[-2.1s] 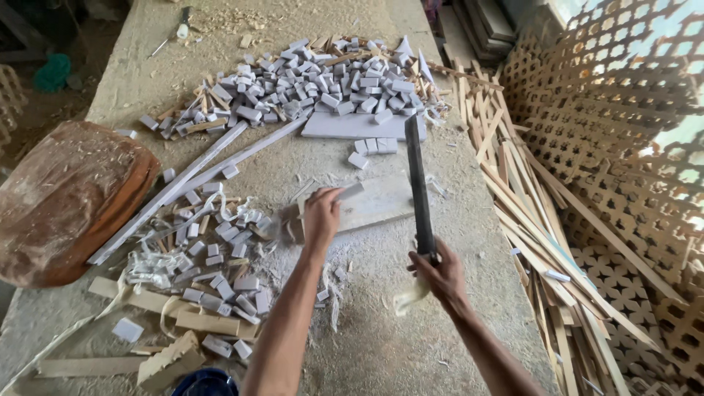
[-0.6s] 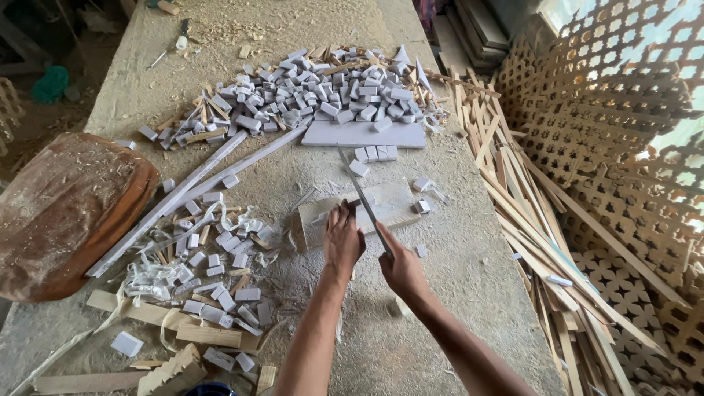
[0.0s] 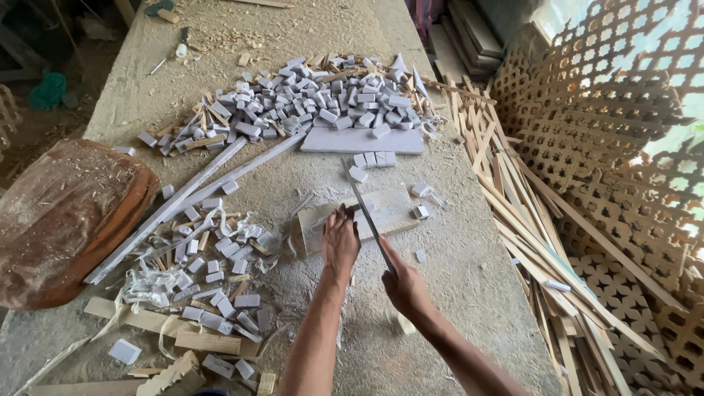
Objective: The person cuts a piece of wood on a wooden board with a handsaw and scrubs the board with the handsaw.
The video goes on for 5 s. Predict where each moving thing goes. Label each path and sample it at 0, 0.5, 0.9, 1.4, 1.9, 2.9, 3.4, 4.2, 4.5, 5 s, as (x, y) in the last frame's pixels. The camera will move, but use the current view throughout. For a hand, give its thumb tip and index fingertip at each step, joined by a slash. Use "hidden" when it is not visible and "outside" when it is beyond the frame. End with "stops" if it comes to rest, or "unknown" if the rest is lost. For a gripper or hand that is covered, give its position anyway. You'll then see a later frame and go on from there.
handsaw with dark blade and pale handle: (373, 229) (366, 212) (372, 223) (367, 215) (366, 207) (376, 230) (361, 202) (381, 235) (365, 211) (382, 245)
right hand: (387, 279)/(377, 238) (380, 252)/(370, 217) (388, 263)/(383, 229) (380, 261)/(373, 225) (374, 243)/(368, 208) (387, 274)/(377, 234) (367, 232)/(361, 200) (396, 272)/(391, 239) (376, 243)/(372, 211) (396, 285)/(391, 251)

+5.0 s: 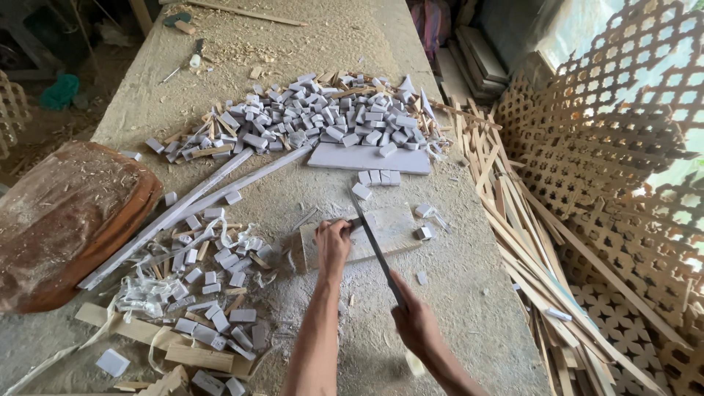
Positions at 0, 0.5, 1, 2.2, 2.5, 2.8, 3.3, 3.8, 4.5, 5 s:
handsaw with dark blade and pale handle: (384, 265) (374, 239) (368, 228) (369, 231) (384, 264) (387, 267) (393, 265) (400, 261) (378, 248) (373, 241)
left hand: (352, 229)/(348, 223) (357, 232)/(351, 226) (352, 233)/(352, 232) (352, 232)/(351, 232) (350, 231)/(350, 224) (356, 233)/(350, 228) (350, 242)/(354, 239) (346, 247)/(350, 248) (358, 243)/(350, 230) (356, 239)/(351, 231)
right hand: (397, 307)/(393, 272) (384, 276)/(383, 241) (379, 267)/(374, 234) (377, 266)/(372, 233) (399, 312)/(394, 270) (402, 312)/(398, 272) (403, 303)/(399, 264) (413, 291)/(409, 258) (392, 292)/(394, 260) (381, 280)/(383, 248)

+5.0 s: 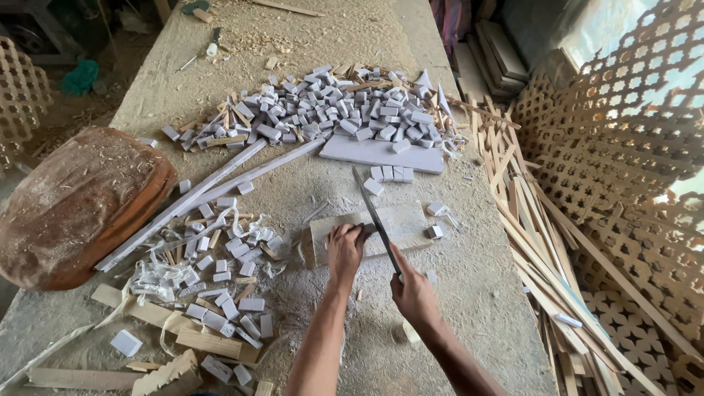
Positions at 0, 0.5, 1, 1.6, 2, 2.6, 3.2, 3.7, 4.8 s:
handsaw with dark blade and pale handle: (385, 238) (388, 245) (386, 239) (380, 225) (387, 239) (376, 219) (395, 254) (381, 227) (389, 244)
right hand: (391, 277)/(395, 245) (399, 292)/(401, 257) (397, 285)/(392, 249) (390, 264)/(384, 229) (399, 284)/(400, 250) (386, 255)/(386, 222) (412, 303)/(409, 266) (394, 269)/(387, 236) (401, 287)/(401, 253)

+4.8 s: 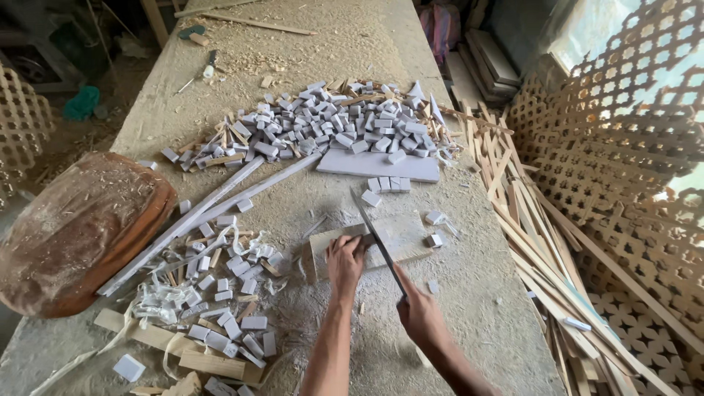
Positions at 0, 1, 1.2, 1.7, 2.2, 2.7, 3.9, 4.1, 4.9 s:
handsaw with dark blade and pale handle: (387, 257) (408, 271) (395, 260) (376, 237) (394, 272) (374, 235) (425, 267) (414, 272) (398, 273)
small whitish piece of wood: (366, 239) (366, 240) (366, 240) (365, 236) (365, 236) (366, 238) (324, 266) (321, 272) (305, 280)
left hand: (365, 246)/(361, 236) (362, 247)/(363, 241) (363, 242)/(364, 240) (365, 244)/(363, 244) (365, 242)/(362, 240) (362, 245)/(365, 248) (321, 275)/(320, 260) (316, 283)/(311, 267) (297, 280)/(277, 261)
right hand: (402, 300)/(400, 266) (426, 325)/(427, 285) (409, 303)/(410, 270) (390, 278)/(389, 245) (413, 321)/(408, 284) (392, 277)/(382, 243) (436, 309)/(444, 284) (420, 311)/(425, 284) (407, 302)/(406, 290)

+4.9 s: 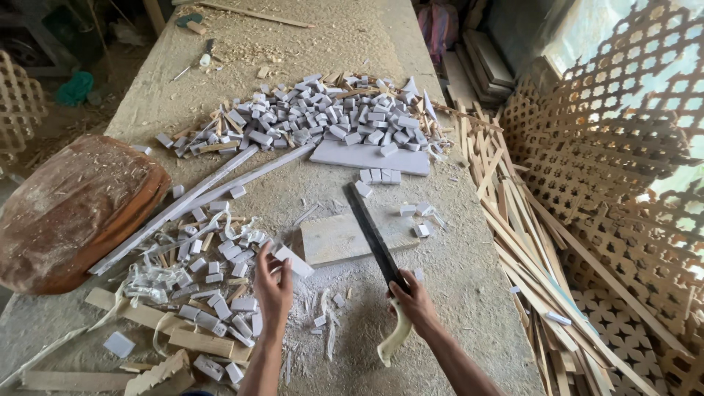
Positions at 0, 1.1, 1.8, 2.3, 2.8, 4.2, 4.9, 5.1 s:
handsaw with dark blade and pale handle: (384, 259) (405, 245) (358, 238) (357, 238) (356, 235) (349, 215) (358, 233) (347, 213)
small whitish piece of wood: (293, 262) (351, 221) (342, 224) stops
left hand: (285, 262)/(266, 243) (352, 227)/(356, 214) (342, 229)/(344, 224) (346, 228)/(342, 226) (343, 231)/(344, 236) stops
right hand: (391, 285)/(391, 275) (397, 282)/(413, 260) (371, 272)/(369, 245) (364, 272)/(365, 248) (365, 270)/(362, 244) (360, 243)/(359, 221) (373, 266)/(371, 246) (353, 245)/(350, 221)

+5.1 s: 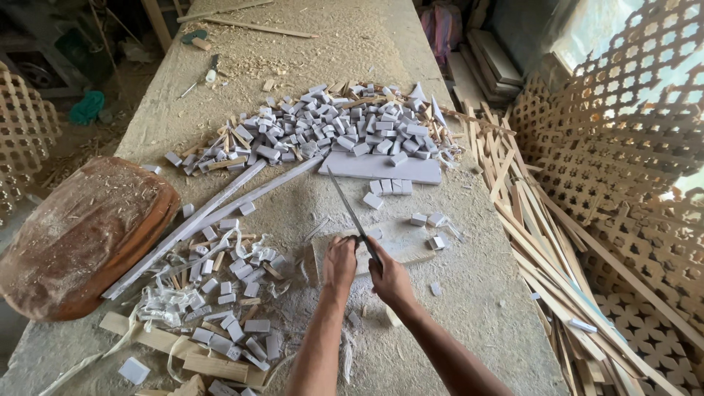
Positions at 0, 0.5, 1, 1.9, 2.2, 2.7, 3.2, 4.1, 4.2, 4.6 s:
handsaw with dark blade and pale handle: (361, 231) (383, 274) (362, 233) (366, 240) (389, 279) (398, 274) (375, 262) (369, 252) (367, 246) (383, 275)
small whitish piece of wood: (357, 238) (357, 237) (356, 237) (357, 238) (358, 238) (359, 252) (360, 248) stops
left hand: (358, 245)/(357, 249) (356, 243)/(356, 250) (355, 243)/(357, 249) (357, 245)/(355, 241) (353, 243)/(353, 242) (355, 257)/(362, 264) (361, 258)/(360, 254) (359, 259)/(358, 253) (359, 257)/(357, 260) (360, 259)/(357, 252)
right hand: (368, 264)/(364, 239) (402, 326)/(399, 297) (370, 267)/(366, 242) (378, 270)/(376, 245) (411, 328)/(405, 298) (415, 323)/(415, 294) (390, 301)/(388, 278) (383, 284)/(382, 267) (381, 280)/(377, 265) (402, 314)/(398, 297)

